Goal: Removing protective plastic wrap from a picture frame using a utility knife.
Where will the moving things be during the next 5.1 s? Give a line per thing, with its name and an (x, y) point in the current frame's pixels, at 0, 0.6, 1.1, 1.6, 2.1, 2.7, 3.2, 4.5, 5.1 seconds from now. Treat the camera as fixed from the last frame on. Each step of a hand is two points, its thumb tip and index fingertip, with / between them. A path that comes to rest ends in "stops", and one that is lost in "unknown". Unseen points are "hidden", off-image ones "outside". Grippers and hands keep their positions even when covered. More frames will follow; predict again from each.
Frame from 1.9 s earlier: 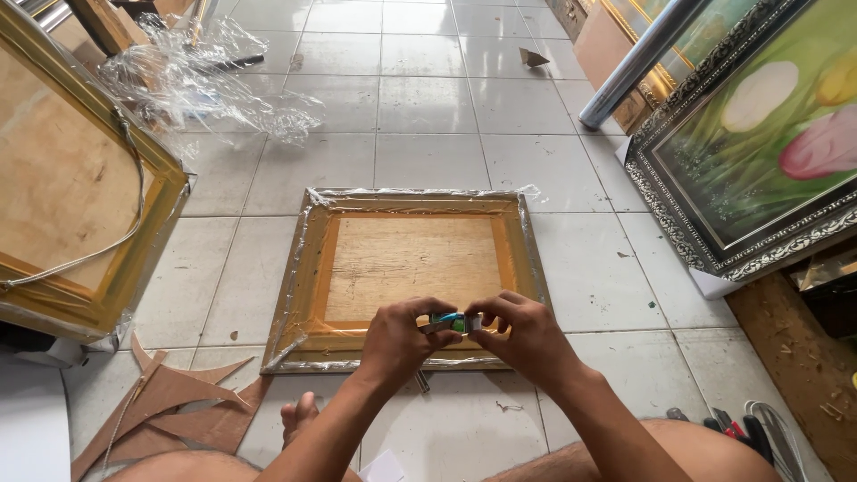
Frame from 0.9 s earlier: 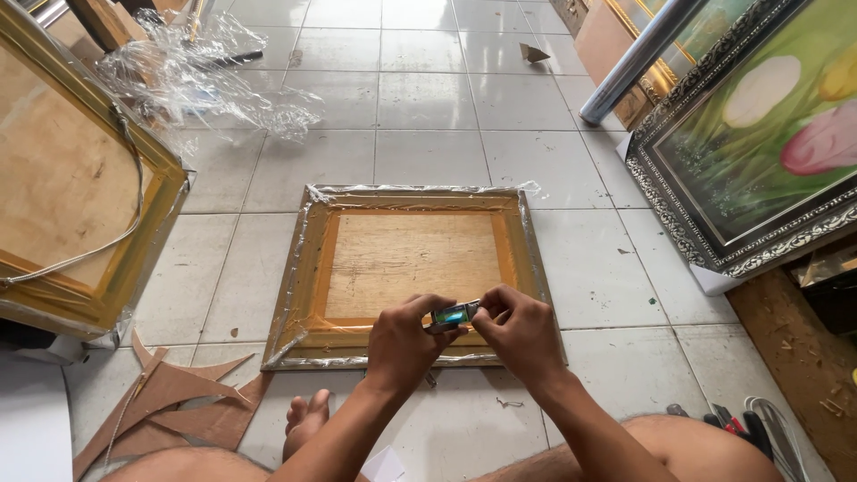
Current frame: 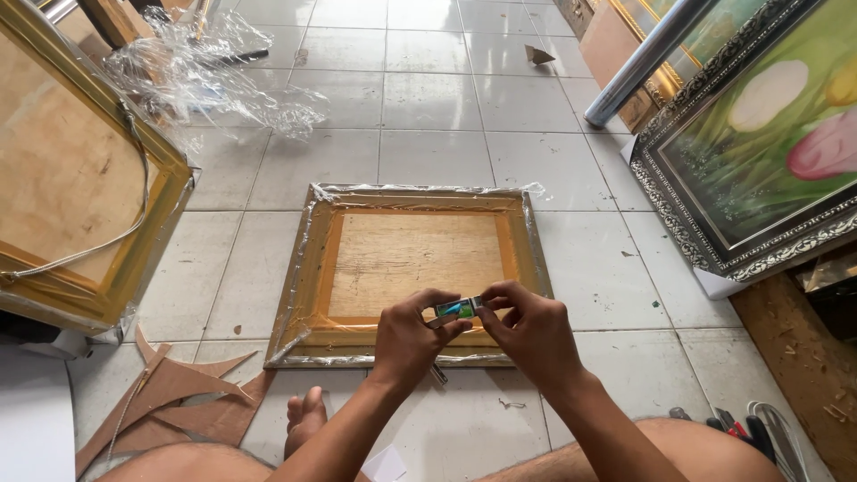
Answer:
small blue and metal stapler: (443, 317) (445, 316) (442, 314) (441, 315) (435, 309) (440, 312) (441, 316) (427, 304) (451, 304)
left hand: (467, 323)/(460, 295) (474, 321)/(465, 291) (477, 318)/(468, 288) (479, 322)/(468, 290) (474, 318)/(469, 294) (480, 325)/(471, 299) (477, 330)/(468, 304) (440, 319)/(432, 292) (462, 315)/(459, 297)
right hand: (479, 309)/(482, 298) (476, 301)/(471, 305) (496, 289)/(490, 303) (485, 295)/(486, 308) (494, 289)/(485, 307) (482, 297)/(489, 322) (475, 307)/(478, 339) (537, 288)/(536, 279) (493, 295)/(490, 282)

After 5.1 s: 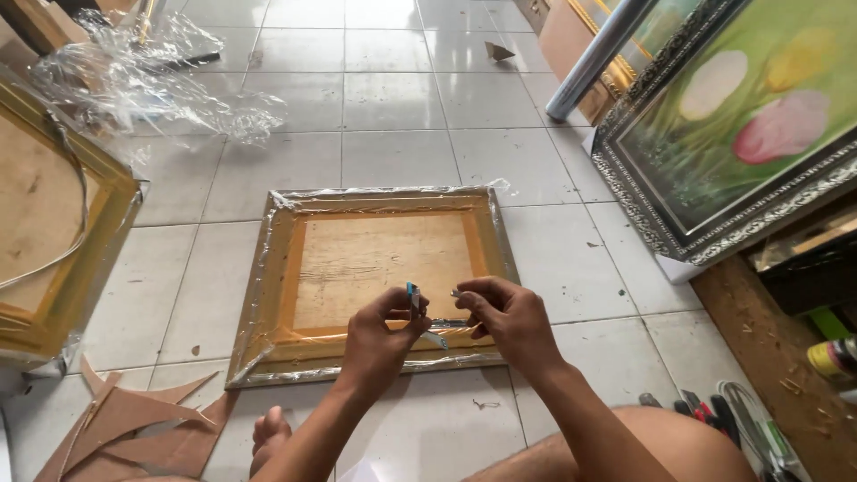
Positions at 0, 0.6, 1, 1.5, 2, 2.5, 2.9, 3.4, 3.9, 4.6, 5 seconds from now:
plastic-wrapped picture frame with plywood back: (383, 277) (383, 277) (383, 277) (383, 277) (383, 277) (383, 277) (383, 277) (383, 277) (383, 277) (376, 252) (330, 231)
small blue and metal stapler: (419, 311) (412, 308) (412, 310) (422, 309) (431, 313) (435, 308) (438, 317) (429, 321) (541, 259) (536, 263) (524, 253)
left hand: (431, 321)/(427, 303) (427, 320)/(422, 304) (426, 317)/(421, 303) (432, 318)/(426, 312) (434, 323)/(429, 309) (442, 334)/(436, 304) (448, 339)/(430, 325) (427, 305)/(409, 298) (265, 265)/(240, 266) (227, 228)/(227, 261) (83, 230)/(137, 235)
right hand: (461, 298)/(458, 285) (441, 322)/(433, 311) (438, 324)/(430, 316) (436, 317)/(436, 309) (473, 309)/(449, 300) (444, 318)/(421, 313) (454, 299)/(431, 304) (451, 298)/(412, 315) (510, 261)/(525, 267) (515, 260)/(518, 269) (502, 253)/(504, 238)

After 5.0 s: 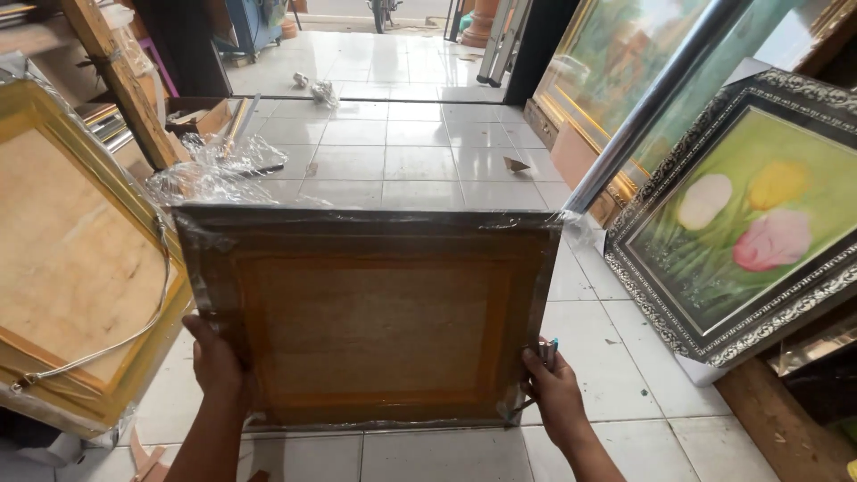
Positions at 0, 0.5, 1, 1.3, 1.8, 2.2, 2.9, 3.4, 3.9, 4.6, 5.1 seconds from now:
plastic-wrapped picture frame with plywood back: (378, 328) (366, 354) (398, 394) (414, 369) (420, 356) (400, 370) (400, 376) (406, 371) (408, 372) (395, 368) (395, 363)
small blue and metal stapler: (549, 353) (559, 369) (602, 302) (597, 313) (594, 322) (633, 329) (585, 299) (581, 302) (586, 299) (643, 305) (613, 319)
left hand: (183, 321)/(215, 325) (550, 277)/(536, 243) (561, 225)/(532, 276) (566, 225)/(528, 275) (564, 266)/(540, 274) (557, 272)/(537, 267) (558, 288)/(535, 275) (560, 292)/(537, 279) (575, 300)/(539, 279) (542, 277)/(535, 265) (543, 274)/(544, 256)
right hand: (529, 353)/(530, 338) (546, 375)/(546, 367) (579, 292)/(585, 268) (590, 279)/(577, 274) (575, 291)/(572, 284) (625, 298)/(643, 281) (594, 307)/(590, 303) (584, 312)/(595, 306) (582, 307)/(595, 313) (643, 292)/(623, 288) (629, 296)/(603, 308)

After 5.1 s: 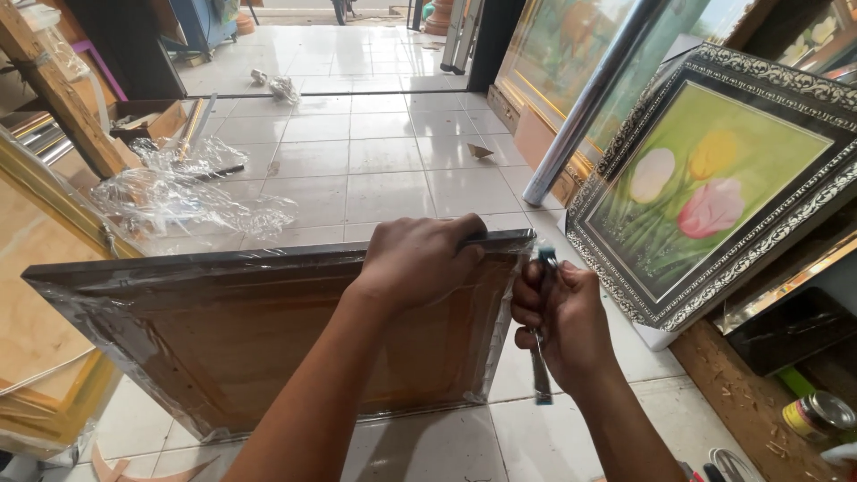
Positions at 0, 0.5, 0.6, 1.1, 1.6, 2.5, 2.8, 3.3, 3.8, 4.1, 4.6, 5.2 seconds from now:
small blue and metal stapler: (544, 288) (503, 274) (505, 275) (511, 273) (528, 268) (555, 268) (598, 282) (588, 291) (534, 270) (527, 272) (530, 266) (557, 293)
left hand: (473, 249)/(477, 233) (479, 262)/(474, 251) (483, 269)/(474, 252) (488, 275)/(472, 257) (498, 262)/(474, 246) (508, 244)/(491, 245) (508, 250)/(489, 245) (506, 249)/(490, 245) (511, 253)/(492, 248) (509, 253)/(492, 250) (523, 265)/(489, 255) (514, 251)/(493, 244)
right hand: (557, 265)/(535, 279) (512, 284)/(528, 274) (509, 286)/(525, 276) (506, 274)/(533, 274) (514, 281)/(539, 275) (530, 256)/(527, 285) (588, 264)/(580, 273) (609, 254)/(580, 288) (547, 274)/(547, 270) (541, 273)/(547, 278) (536, 264)/(550, 272) (552, 260)/(543, 252)

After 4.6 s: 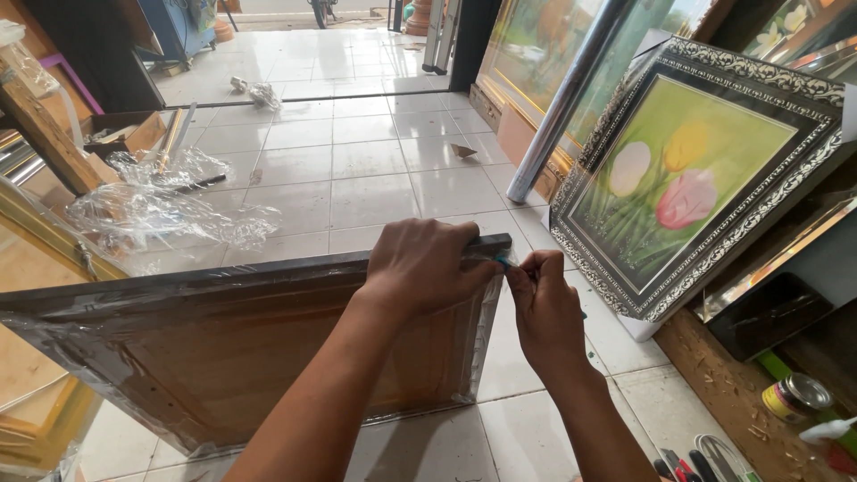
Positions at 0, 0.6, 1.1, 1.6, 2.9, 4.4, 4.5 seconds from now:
small blue and metal stapler: (509, 265) (537, 290) (505, 277) (479, 322) (525, 285) (463, 301) (463, 300)
left hand: (499, 264)/(466, 256) (488, 251)/(470, 245) (500, 250)/(475, 248) (475, 265)/(458, 251) (465, 261)/(460, 239) (455, 275)/(458, 248) (453, 276)/(457, 250)
right hand: (514, 263)/(528, 270) (529, 258)/(523, 250) (477, 278)/(470, 283) (455, 310)/(458, 322) (504, 289)/(504, 278) (480, 290)/(448, 305) (479, 288)/(450, 303)

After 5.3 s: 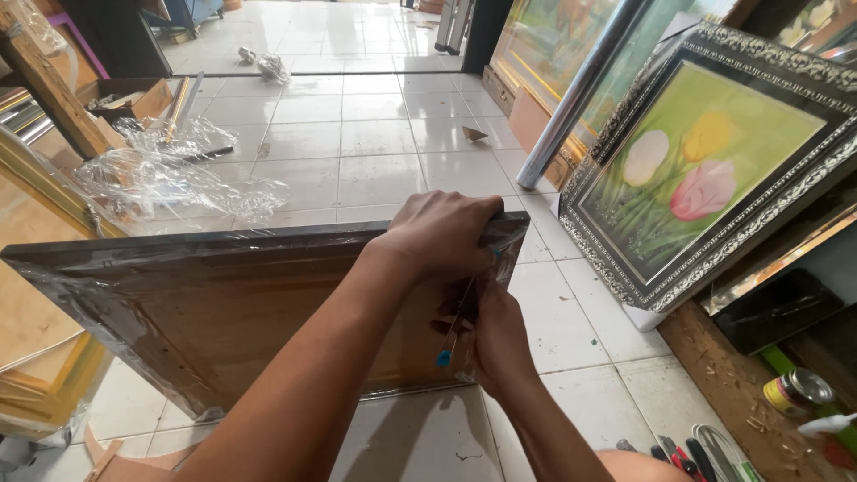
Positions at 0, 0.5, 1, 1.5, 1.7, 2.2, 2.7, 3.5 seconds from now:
small blue and metal stapler: (466, 301) (489, 280) (471, 284) (485, 281) (520, 261) (484, 286) (475, 286) (473, 279)
left hand: (484, 256)/(492, 219) (476, 259)/(477, 224) (484, 266)/(475, 227) (493, 272)/(476, 227) (507, 253)/(479, 225) (494, 282)/(480, 231) (484, 274)/(478, 233) (477, 261)/(477, 225)
right hand: (487, 257)/(450, 281) (501, 272)/(472, 271) (480, 272)/(459, 266) (493, 278)/(475, 296) (512, 265)/(498, 261) (499, 273)/(477, 272) (483, 275)/(462, 282) (475, 270)/(460, 278)

